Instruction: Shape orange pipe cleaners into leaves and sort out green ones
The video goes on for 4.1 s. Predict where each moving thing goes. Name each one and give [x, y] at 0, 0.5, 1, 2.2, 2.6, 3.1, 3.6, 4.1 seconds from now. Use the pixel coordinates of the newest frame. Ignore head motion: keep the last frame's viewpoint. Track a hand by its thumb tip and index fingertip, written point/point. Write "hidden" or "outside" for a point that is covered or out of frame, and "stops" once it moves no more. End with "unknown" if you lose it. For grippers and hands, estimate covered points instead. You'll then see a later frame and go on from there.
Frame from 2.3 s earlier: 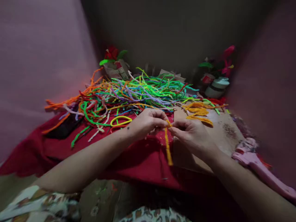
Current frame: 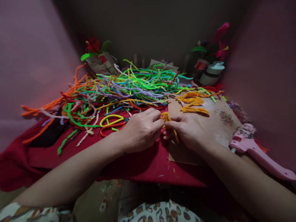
orange pipe cleaner leaf: [166, 119] [168, 118] [167, 117] [169, 117] [171, 117] [171, 117] [171, 116] [164, 108]
left hand: [161, 126]/[157, 129] [166, 133]/[166, 135] [170, 122]/[158, 115] [168, 128]/[167, 118] [166, 133]/[170, 114] [165, 133]/[167, 125] [170, 123]/[166, 130] [161, 115]/[159, 118]
right hand: [164, 126]/[166, 129] [165, 126]/[167, 131] [162, 123]/[164, 129] [166, 118]/[165, 119] [168, 118]/[168, 119] [167, 116]/[167, 119] [167, 116]/[168, 123] [164, 121]/[166, 125]

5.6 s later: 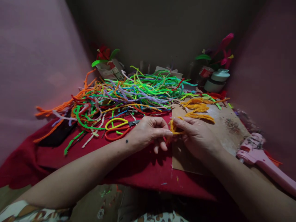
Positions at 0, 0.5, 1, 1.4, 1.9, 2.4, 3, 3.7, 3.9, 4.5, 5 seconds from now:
orange pipe cleaner leaf: [173, 127] [175, 129] [173, 127] [171, 119] [169, 121] [167, 130] [166, 129] [168, 128] [166, 125] [166, 119] [165, 122]
left hand: [175, 134]/[169, 135] [172, 139]/[167, 139] [173, 135]/[168, 137] [170, 130]/[168, 134] [168, 122]/[168, 119] [169, 127]/[170, 127] [168, 126]/[168, 128] [170, 125]/[167, 128] [171, 128]/[166, 131] [171, 122]/[168, 125] [169, 125]/[167, 129]
right hand: [174, 119]/[174, 128] [175, 120]/[177, 126] [173, 121]/[173, 128] [173, 122]/[170, 127] [167, 127]/[168, 135] [165, 137]/[167, 145] [165, 135]/[170, 147] [165, 134]/[166, 144] [164, 133]/[165, 145] [167, 126]/[168, 134] [168, 131]/[168, 136]

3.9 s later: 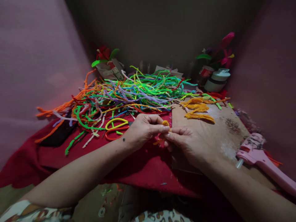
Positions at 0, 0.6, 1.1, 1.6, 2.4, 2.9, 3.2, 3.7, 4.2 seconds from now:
orange pipe cleaner leaf: [166, 125] [165, 119] [165, 123] [166, 124] [175, 109] [176, 114] [174, 116] [168, 121] [167, 124]
left hand: [170, 129]/[166, 132] [170, 123]/[167, 126] [169, 126]/[166, 130] [168, 128]/[169, 129] [162, 111]/[162, 112] [175, 130]/[170, 134] [170, 124]/[168, 129] [168, 123]/[167, 122] [165, 127]/[167, 127]
right hand: [164, 133]/[164, 145] [166, 127]/[168, 134] [168, 131]/[168, 137] [163, 134]/[167, 142] [169, 114]/[171, 115] [171, 118]/[173, 123] [170, 119]/[173, 126] [167, 127]/[172, 134] [166, 131]/[171, 138]

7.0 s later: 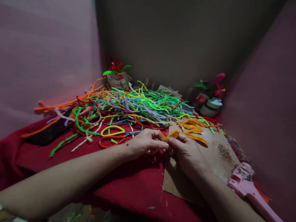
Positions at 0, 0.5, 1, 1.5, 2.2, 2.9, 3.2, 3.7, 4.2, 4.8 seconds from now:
orange pipe cleaner leaf: [173, 136] [174, 137] [173, 140] [173, 140] [173, 140] [176, 138] [177, 139] [177, 138] [195, 124] [198, 128]
left hand: [169, 146]/[165, 145] [166, 146]/[166, 148] [168, 147]/[164, 148] [164, 151]/[165, 152] [165, 149]/[162, 149] [167, 141]/[166, 158] [158, 146]/[159, 146] [153, 141]/[157, 140] [184, 123]/[178, 129] [193, 134]/[188, 137]
right hand: [168, 139]/[169, 141] [169, 138]/[169, 144] [166, 142]/[167, 149] [167, 142]/[169, 151] [167, 142]/[170, 150] unknown

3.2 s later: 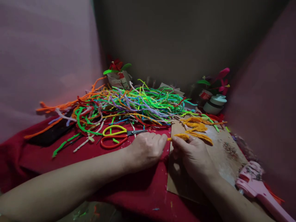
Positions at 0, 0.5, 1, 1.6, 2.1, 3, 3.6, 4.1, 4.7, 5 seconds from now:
orange pipe cleaner leaf: [180, 137] [180, 136] [199, 121] [202, 125] hidden hidden hidden hidden hidden hidden
left hand: [161, 144]/[161, 144] [156, 140]/[159, 138] [188, 120]/[182, 127] [197, 132]/[192, 135] [196, 129]/[193, 130] [190, 124]/[189, 124] [192, 135]/[192, 136] [144, 127]/[147, 129] [123, 114]/[126, 115] [124, 116]/[126, 116]
right hand: [172, 136]/[174, 144] [174, 134]/[177, 142] [160, 154]/[158, 161] [159, 156]/[160, 162] [159, 155]/[162, 161] [158, 155]/[161, 160] [162, 156]/[165, 167] [178, 155]/[179, 168] [105, 160]/[111, 173] [122, 140]/[128, 151]

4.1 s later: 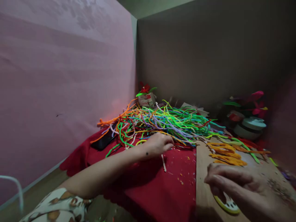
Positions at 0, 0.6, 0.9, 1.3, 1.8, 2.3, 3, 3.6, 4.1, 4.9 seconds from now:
long orange pipe cleaner: hidden [174, 137] [173, 136] [179, 139] [186, 150] [178, 147] [170, 145] [172, 149] [172, 149] [170, 151]
left hand: [173, 146]/[174, 147] [153, 131]/[154, 132] [154, 133]/[155, 133] [158, 133]/[158, 136] [163, 150]/[163, 151] [161, 148]/[162, 150] [158, 142]/[158, 142] [164, 121]/[166, 116] [156, 132]/[162, 128] [157, 119]/[160, 119]
right hand: [209, 180]/[211, 193] [146, 170]/[150, 182] [156, 155]/[159, 166] [162, 150]/[162, 148] [175, 143]/[171, 144] [178, 141]/[176, 142] [182, 140]/[177, 140] [176, 142]/[171, 143] [175, 143]/[170, 145] [175, 143]/[168, 147]

